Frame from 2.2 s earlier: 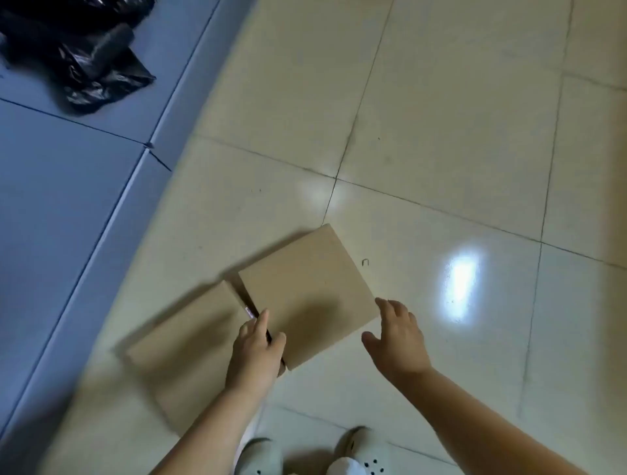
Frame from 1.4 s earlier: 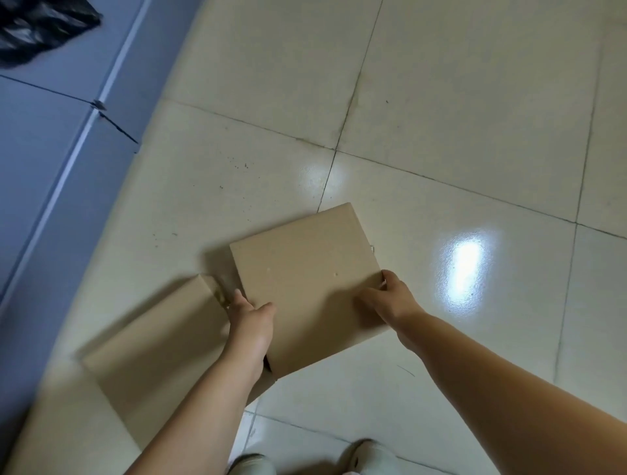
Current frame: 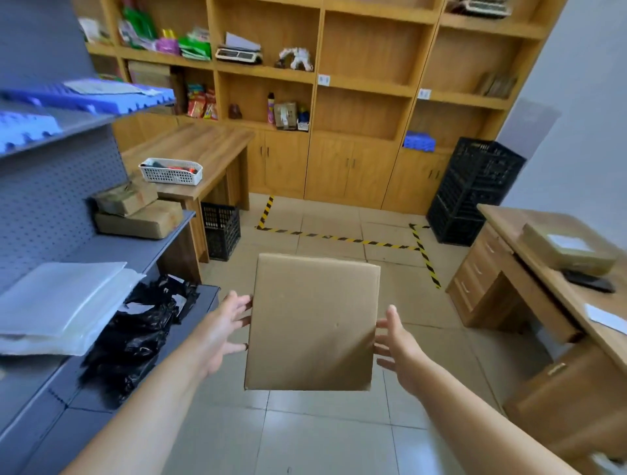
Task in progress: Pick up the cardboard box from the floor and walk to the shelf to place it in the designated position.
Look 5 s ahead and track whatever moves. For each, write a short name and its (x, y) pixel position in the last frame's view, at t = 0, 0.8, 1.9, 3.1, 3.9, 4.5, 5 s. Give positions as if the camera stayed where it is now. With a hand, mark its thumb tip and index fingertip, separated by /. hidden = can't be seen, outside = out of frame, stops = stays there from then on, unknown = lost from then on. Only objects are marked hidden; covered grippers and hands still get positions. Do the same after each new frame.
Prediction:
cardboard box labeled 枣庄: (312, 323) (326, 250) (308, 202) (307, 215) (380, 298) (347, 183) (386, 189)
left hand: (234, 291)/(246, 293) (212, 171)/(239, 198) (170, 225)/(189, 176) (232, 200)/(207, 35) (289, 309)/(301, 176) (249, 227)/(215, 164) (301, 223)/(275, 176)
right hand: (388, 308)/(368, 323) (452, 230)/(393, 259) (411, 229)/(388, 226) (440, 163)/(481, 132) (460, 183)/(491, 37) (399, 255)/(517, 168) (423, 259)/(513, 189)

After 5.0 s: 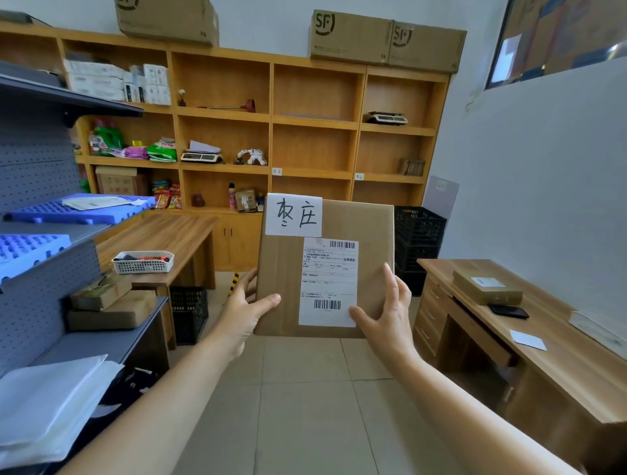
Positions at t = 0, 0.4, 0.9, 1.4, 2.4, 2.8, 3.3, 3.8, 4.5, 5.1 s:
cardboard box labeled 枣庄: (326, 267) (369, 250) (381, 235) (348, 216) (373, 209) (371, 207) (373, 198) (381, 192) (380, 186) (374, 179)
left hand: (279, 294)/(259, 267) (330, 271)/(314, 250) (355, 257)/(338, 237) (327, 232)/(315, 219) (359, 221)/(351, 213) (361, 217)/(352, 210) (364, 206)/(357, 200) (372, 200)/(367, 194) (371, 193)/(369, 188) (367, 186)/(363, 181)
right hand: (351, 306)/(387, 262) (388, 280)/(414, 246) (395, 261)/(411, 235) (361, 235)/(374, 216) (383, 222)/(389, 211) (380, 218)/(384, 208) (381, 208)/(386, 200) (388, 201)/(391, 194) (386, 194)/(389, 188) (379, 186)/(383, 180)

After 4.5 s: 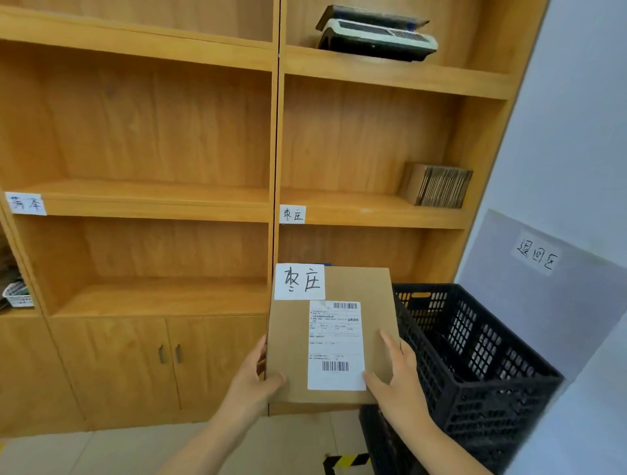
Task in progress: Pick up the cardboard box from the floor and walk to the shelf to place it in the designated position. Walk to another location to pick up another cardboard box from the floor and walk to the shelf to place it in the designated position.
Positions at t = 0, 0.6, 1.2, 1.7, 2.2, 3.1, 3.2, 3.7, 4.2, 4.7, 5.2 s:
cardboard box labeled 枣庄: (332, 334) (329, 270) (330, 201) (318, 171) (310, 189) (305, 199) (306, 199) (304, 195) stops
left hand: (284, 374)/(279, 332) (297, 275)/(286, 248) (330, 211)/(309, 182) (321, 184)/(308, 155) (307, 182)/(309, 172) (298, 201)/(301, 183) (300, 201)/(301, 183) (300, 202)/(307, 181) (302, 244)/(300, 222) (265, 254)/(257, 237) (152, 354)/(139, 335)
right hand: (363, 369)/(381, 326) (345, 274)/(360, 248) (360, 204)/(372, 181) (346, 180)/(355, 159) (335, 177)/(337, 169) (331, 176)/(331, 176) (331, 175)/(331, 175) (338, 194)/(339, 179) (332, 219)/(327, 210) (291, 239)/(283, 231) (196, 316)/(181, 305)

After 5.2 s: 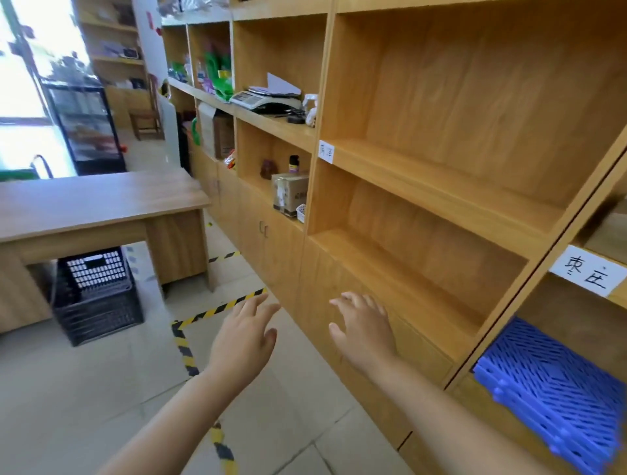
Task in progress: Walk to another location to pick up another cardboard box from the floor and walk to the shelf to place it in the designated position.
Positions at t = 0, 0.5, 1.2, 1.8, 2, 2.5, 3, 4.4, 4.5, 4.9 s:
left hand: (273, 324)/(278, 298) (23, 395)/(33, 367) outside unknown
right hand: (331, 320)/(329, 297) (110, 354)/(108, 330) outside outside unknown

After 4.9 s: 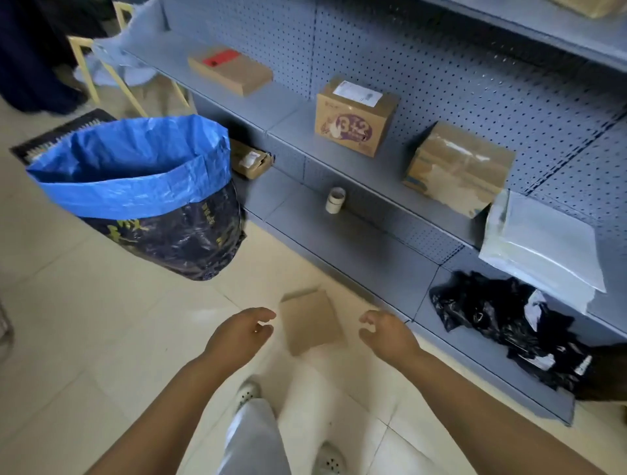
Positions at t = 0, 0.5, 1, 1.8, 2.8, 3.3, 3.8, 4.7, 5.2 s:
cardboard box labeled 菏泽: (312, 320) (312, 320) (312, 320) (306, 323) (316, 266) (348, 215) (385, 171) (419, 148) (506, 182)
left hand: (269, 324)/(275, 314) (264, 281)/(269, 276) (275, 309)/(278, 308) (290, 315)/(286, 312) (293, 244)/(292, 234) (315, 160)/(312, 163) (333, 97)/(339, 100) (312, 83)/outside (366, 54)/(359, 65)
right hand: (360, 329)/(360, 320) (321, 295)/(323, 294) (324, 315)/(325, 314) (318, 314)/(330, 308) (336, 265)/(348, 257) (389, 214)/(396, 213) (480, 173)/(441, 185) (530, 224)/(522, 188) outside

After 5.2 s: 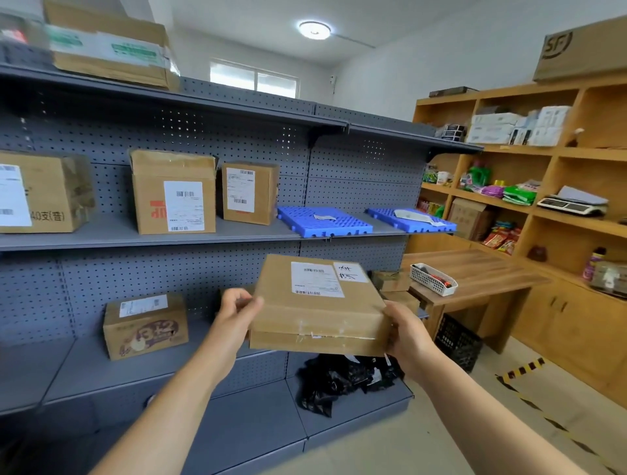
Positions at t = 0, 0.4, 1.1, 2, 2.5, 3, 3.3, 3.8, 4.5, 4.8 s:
cardboard box labeled 菏泽: (319, 304) (323, 290) (326, 307) (367, 383) (370, 351) (368, 293) (418, 312) (567, 336) outside outside
left hand: (262, 296)/(257, 300) (263, 311)/(256, 280) (298, 336)/(254, 271) (299, 378)/(300, 308) (310, 369)/(299, 312) (320, 326)/(308, 308) (369, 333)/(354, 308) (502, 341)/(492, 315) (609, 354)/(584, 303) (611, 332)/(593, 285)
right hand: (383, 310)/(373, 308) (386, 314)/(379, 296) (396, 290)/(402, 282) (381, 309)/(361, 273) (389, 283)/(406, 237) (411, 342)/(457, 297) (451, 373)/(497, 330) (596, 404)/outside outside outside

